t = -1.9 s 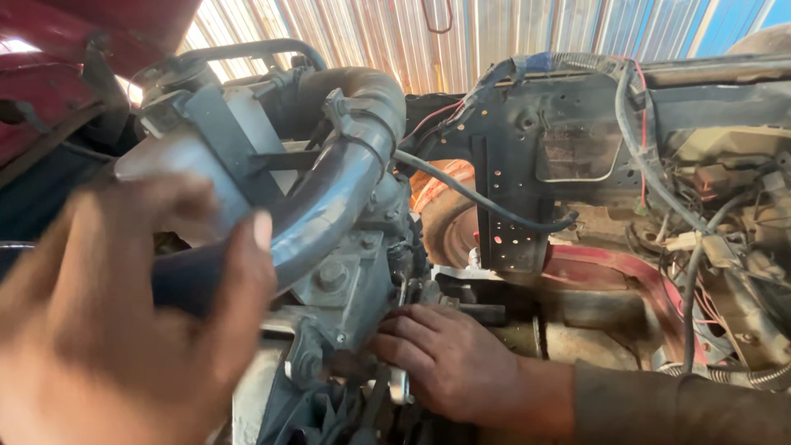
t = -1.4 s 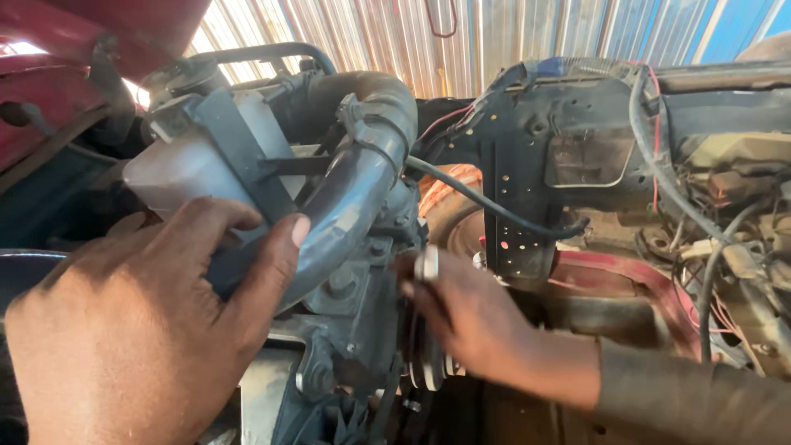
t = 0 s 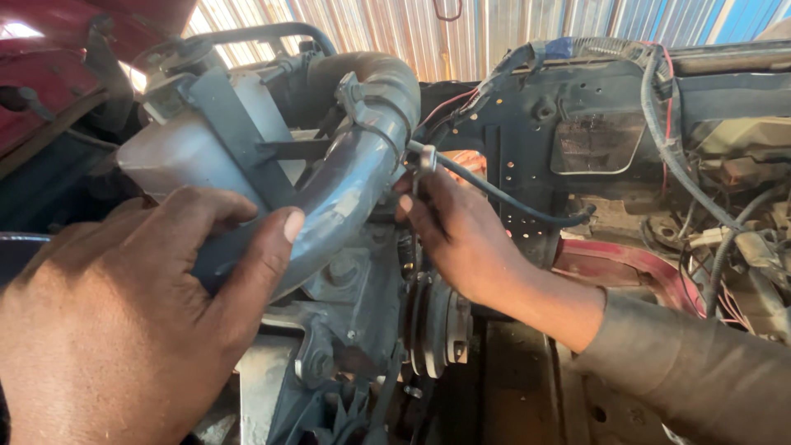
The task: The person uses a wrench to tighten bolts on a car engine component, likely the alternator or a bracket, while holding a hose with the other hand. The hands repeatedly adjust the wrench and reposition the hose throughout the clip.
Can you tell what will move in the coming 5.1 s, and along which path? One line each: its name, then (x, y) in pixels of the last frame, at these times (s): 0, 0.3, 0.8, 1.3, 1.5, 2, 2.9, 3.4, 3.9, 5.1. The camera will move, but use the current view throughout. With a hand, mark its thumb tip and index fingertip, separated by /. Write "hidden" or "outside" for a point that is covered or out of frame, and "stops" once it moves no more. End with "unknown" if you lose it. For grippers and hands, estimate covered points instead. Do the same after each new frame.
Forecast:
silver metal wrench: (418, 198) (419, 196) (411, 209) (410, 292) (403, 283) (433, 192) (418, 208) (423, 227) (413, 287) (430, 188)
left hand: (274, 221)/(229, 217) (281, 221)/(230, 214) (290, 210)/(239, 222) (297, 209)/(244, 224) (298, 209)/(235, 229) (294, 228)/(240, 225) (292, 230)/(236, 221) (304, 201)/(235, 225) (297, 206)/(233, 232) (289, 222)/(232, 228)
right hand: (406, 204)/(404, 186) (407, 194)/(415, 172) (413, 176)/(411, 189) (395, 316)/(395, 284) (392, 305)/(392, 281) (418, 206)/(425, 225) (401, 212)/(404, 187) (425, 252)/(410, 228) (399, 303)/(402, 287) (422, 196)/(418, 196)

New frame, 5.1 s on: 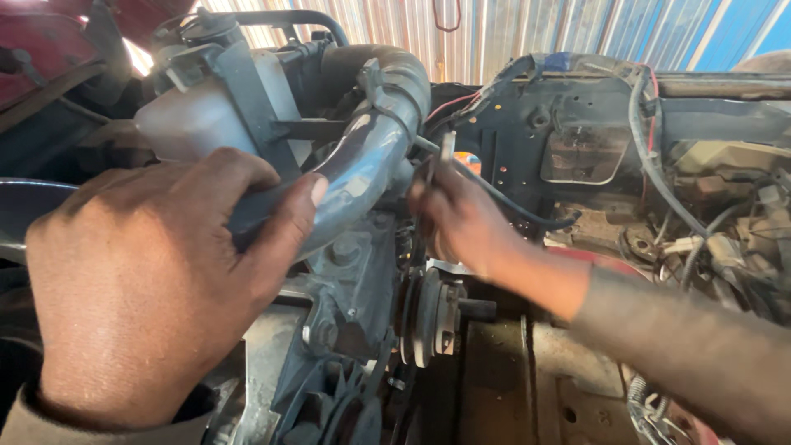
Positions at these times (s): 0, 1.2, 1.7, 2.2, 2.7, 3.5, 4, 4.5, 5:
silver metal wrench: (430, 183) (411, 323) (445, 239) (433, 181) (426, 181) (436, 196) (429, 178) (424, 177) (433, 278)
left hand: (306, 194)/(250, 196) (316, 175)/(250, 190) (313, 185)/(250, 199) (311, 187)/(255, 197) (310, 177)/(250, 197) (295, 183)/(249, 202) (291, 190)/(248, 203) (297, 178)/(247, 204) (290, 180)/(244, 199)
right hand: (422, 190)/(417, 190) (399, 380)/(391, 332) (428, 236)/(439, 247) (435, 143)/(429, 177) (407, 178)/(411, 177) (427, 180)/(430, 202) (431, 146)/(424, 169) (409, 182)/(412, 187) (408, 283)/(419, 282)

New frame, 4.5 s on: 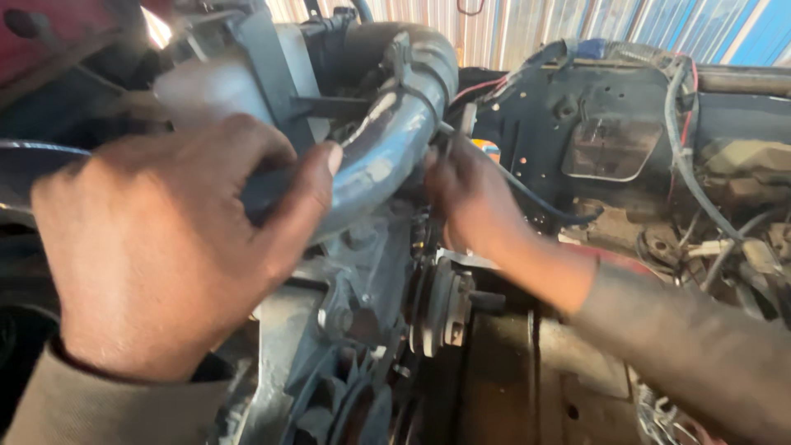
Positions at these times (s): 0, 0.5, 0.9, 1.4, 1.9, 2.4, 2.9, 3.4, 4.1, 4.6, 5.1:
silver metal wrench: (445, 163) (447, 268) (453, 169) (434, 169) (417, 314) (455, 178) (452, 171) (451, 195) (454, 177) (443, 163) (424, 284)
left hand: (321, 157)/(268, 181) (314, 158)/(265, 175) (312, 166)/(271, 180) (309, 177)/(274, 177) (315, 158)/(274, 172) (312, 160)/(273, 177) (301, 176)/(273, 171) (314, 159)/(280, 170) (314, 164)/(269, 175) stops
right hand: (429, 168)/(431, 174) (422, 272)/(433, 271) (454, 143)/(448, 172) (428, 145)/(428, 168) (398, 330)/(400, 318) (446, 169)/(449, 183) (459, 129)/(452, 158) (424, 199)/(426, 201) (454, 159)/(450, 183) (443, 130)/(438, 155) (419, 294)/(417, 265)

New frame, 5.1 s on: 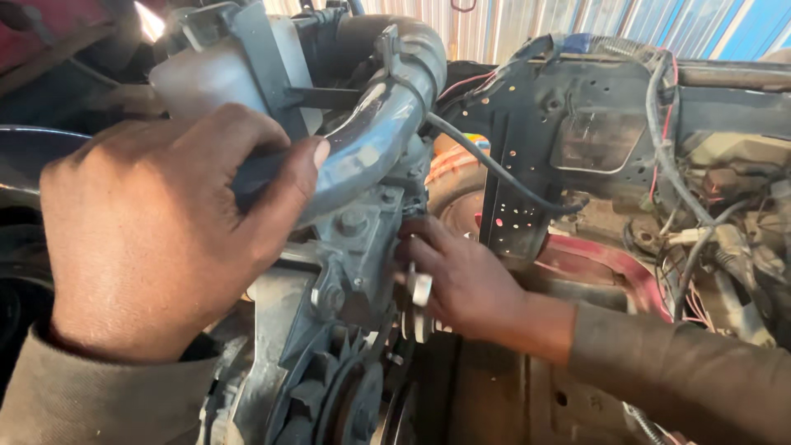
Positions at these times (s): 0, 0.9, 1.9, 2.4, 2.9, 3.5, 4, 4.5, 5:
silver metal wrench: (415, 272) (447, 162) (455, 235) (453, 165) (448, 155) (443, 157) (410, 297) (458, 177) (443, 163)
right hand: (410, 282)/(408, 253) (435, 162)/(426, 179) (429, 241)/(432, 237) (438, 170)/(428, 190) (432, 168)/(433, 153) (434, 155)/(430, 164) (405, 300)/(403, 274) (439, 189)/(440, 204) (428, 179)/(430, 181)

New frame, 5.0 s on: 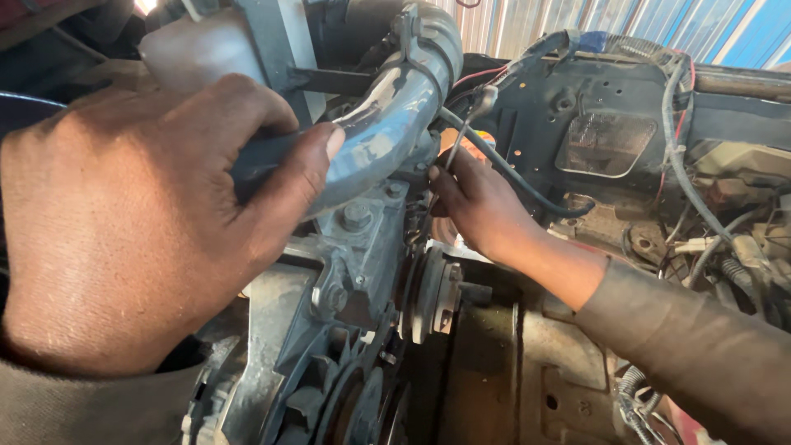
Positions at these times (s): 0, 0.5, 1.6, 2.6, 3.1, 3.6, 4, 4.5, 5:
silver metal wrench: (450, 158) (449, 161) (451, 155) (459, 177) (443, 154) (445, 152) (440, 150) (440, 155) (435, 197)
left hand: (318, 145)/(266, 143) (329, 131)/(276, 140) (323, 143)/(271, 142) (312, 143)/(267, 141) (299, 145)/(265, 129) outside (384, 21)/outside (479, 52)/outside (454, 68)/outside
right hand: (433, 174)/(434, 177) (427, 182)/(443, 183) (439, 155)/(438, 174) (442, 203)/(447, 201) (430, 168)/(427, 169) (431, 166)/(447, 143) (427, 161)/(428, 121) (441, 122)/(439, 112) (426, 219)/(424, 192)

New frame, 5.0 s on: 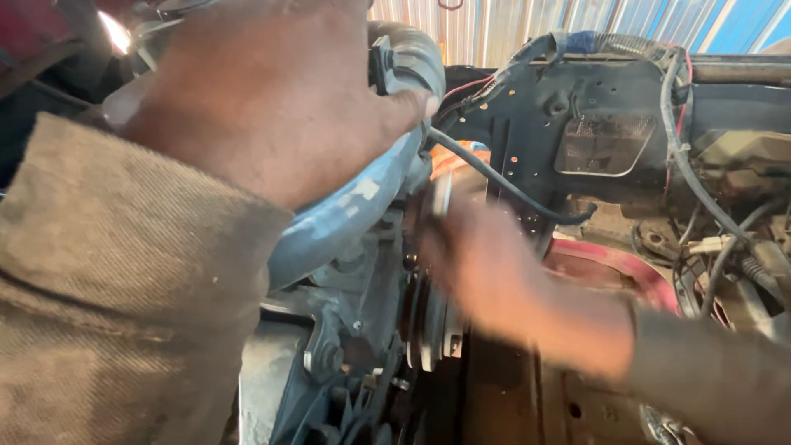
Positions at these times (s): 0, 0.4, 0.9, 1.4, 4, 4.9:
silver metal wrench: (430, 220) (415, 337) (469, 192) (448, 178) (469, 233) (425, 244)
left hand: (434, 94)/outside (409, 98)/(355, 3) (420, 125)/(363, 33) (415, 121)/(367, 50) unknown
right hand: (422, 245)/(418, 216) (406, 345)/(401, 317) (452, 194)/(445, 218) (434, 183)/(432, 196) (437, 260)/(444, 260) (409, 266)/(423, 265)

